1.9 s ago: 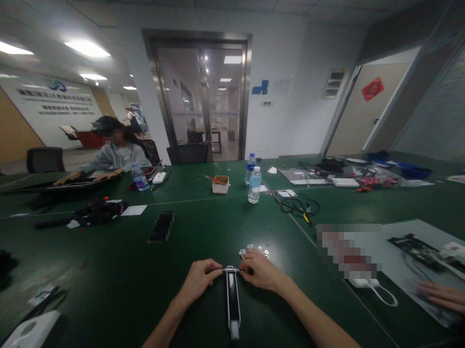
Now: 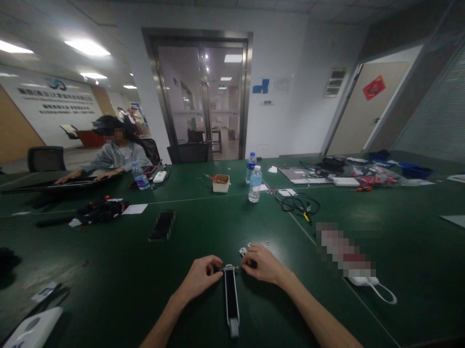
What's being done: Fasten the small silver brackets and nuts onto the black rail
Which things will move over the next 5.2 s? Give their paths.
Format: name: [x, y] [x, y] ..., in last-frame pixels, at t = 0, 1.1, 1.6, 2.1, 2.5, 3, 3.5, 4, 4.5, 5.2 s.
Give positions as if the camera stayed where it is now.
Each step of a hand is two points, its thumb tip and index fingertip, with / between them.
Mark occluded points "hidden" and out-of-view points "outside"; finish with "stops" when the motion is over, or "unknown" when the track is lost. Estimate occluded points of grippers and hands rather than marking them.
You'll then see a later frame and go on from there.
left hand: [222, 272]/[223, 267] [217, 262]/[221, 260] [227, 271]/[228, 272] [228, 273]/[231, 273] [218, 269]/[221, 267] [218, 274]/[221, 272] [219, 273]/[221, 272] stops
right hand: [245, 265]/[245, 267] [260, 245]/[258, 247] [231, 271]/[230, 273] [231, 270]/[232, 271] [237, 262]/[239, 264] [244, 269]/[243, 271] [244, 269]/[242, 272] [243, 269]/[242, 273] [244, 269]/[242, 273] [262, 244]/[260, 247]

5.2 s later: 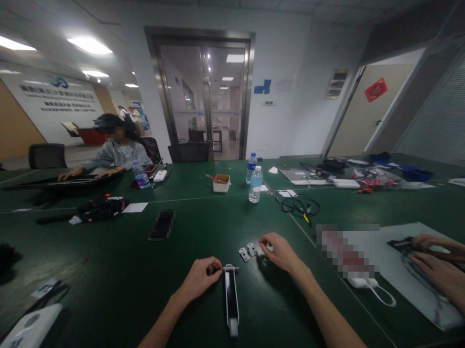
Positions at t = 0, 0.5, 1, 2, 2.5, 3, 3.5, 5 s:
left hand: [222, 272]/[224, 271] [222, 272]/[223, 271] [222, 272]/[225, 269] [221, 271]/[224, 266] [226, 272]/[228, 274] [225, 274]/[228, 273] [212, 270]/[214, 268] [221, 272]/[224, 271]
right hand: [262, 245]/[260, 247] [263, 258]/[260, 258] [262, 258]/[261, 259] [251, 264]/[250, 265] [231, 274]/[230, 277] [228, 268]/[232, 268] [248, 261]/[248, 265] [243, 269]/[243, 273]

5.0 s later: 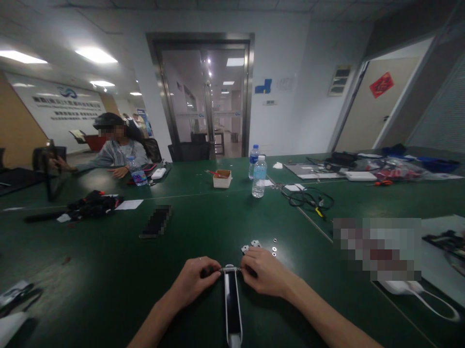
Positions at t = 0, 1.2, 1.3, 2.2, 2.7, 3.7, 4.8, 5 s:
silver metal bracket: [245, 249] [247, 245] [246, 239] [208, 268] [216, 269] [219, 273] [227, 275] [228, 274]
silver metal bracket: [256, 245] [253, 241] [253, 237] [247, 266] [248, 266] [242, 261] [249, 262] [251, 265]
left hand: [219, 274]/[223, 273] [216, 262]/[219, 254] [218, 254]/[220, 248] [205, 267]/[208, 265] [215, 267]/[216, 267] [218, 277]/[224, 277] [224, 273]/[227, 274] [224, 273]/[228, 275]
right hand: [245, 271]/[246, 276] [255, 242]/[251, 244] [254, 238]/[250, 238] [248, 269]/[243, 271] [247, 273]/[243, 272] [245, 271]/[242, 268] [246, 269]/[239, 270] [265, 244]/[259, 245]

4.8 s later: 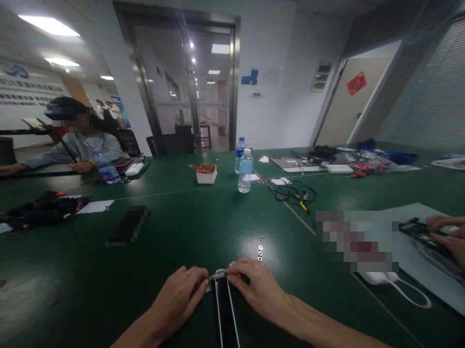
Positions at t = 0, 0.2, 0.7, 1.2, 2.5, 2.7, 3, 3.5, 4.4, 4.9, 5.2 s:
left hand: [205, 283]/[210, 283] [205, 283]/[210, 284] [205, 285]/[211, 284] [204, 287]/[212, 283] [204, 285]/[211, 283] [203, 285]/[211, 280] [201, 286]/[210, 279] [214, 294]/[217, 294] [202, 283]/[211, 281] stops
right hand: [229, 276]/[222, 278] [250, 246]/[243, 247] [263, 248]/[258, 252] [245, 269]/[241, 272] [256, 242]/[252, 238] [266, 237]/[263, 238] [264, 240]/[262, 240] [230, 292]/[224, 294] [236, 273]/[233, 275] stops

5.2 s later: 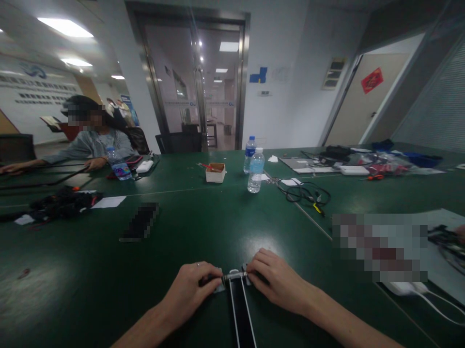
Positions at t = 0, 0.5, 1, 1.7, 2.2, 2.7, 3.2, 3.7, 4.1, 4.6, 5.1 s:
small silver nut: [273, 256] [273, 256] [273, 256] [273, 256] [273, 256] [271, 254] [270, 253] [253, 272] [249, 273] stops
right hand: [250, 274]/[247, 277] [250, 274]/[251, 281] [248, 274]/[250, 282] [249, 277]/[249, 281] [248, 277]/[246, 280] [276, 252]/[268, 251] [274, 256]/[269, 256] [259, 276]/[253, 276] [254, 278]/[250, 278] [253, 281]/[248, 280] [250, 284]/[248, 281]

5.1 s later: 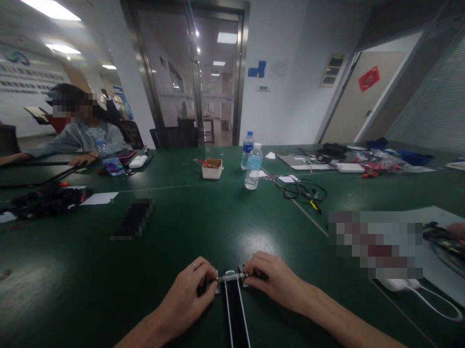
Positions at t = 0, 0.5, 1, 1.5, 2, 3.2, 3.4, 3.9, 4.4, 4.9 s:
left hand: [214, 283]/[217, 286] [213, 284]/[218, 286] [214, 282]/[218, 286] [213, 283]/[217, 286] [214, 283]/[218, 286] [214, 283]/[218, 286] [214, 283]/[217, 286] [214, 283]/[218, 285] [214, 293]/[222, 287] [220, 304]/[225, 304]
right hand: [246, 282]/[244, 279] [248, 282]/[246, 277] [245, 278]/[241, 276] [249, 282]/[244, 279] [249, 279]/[245, 276] [251, 280]/[246, 277] [250, 278]/[245, 276] [273, 256]/[267, 251] [258, 272]/[250, 271] [233, 303]/[224, 307]

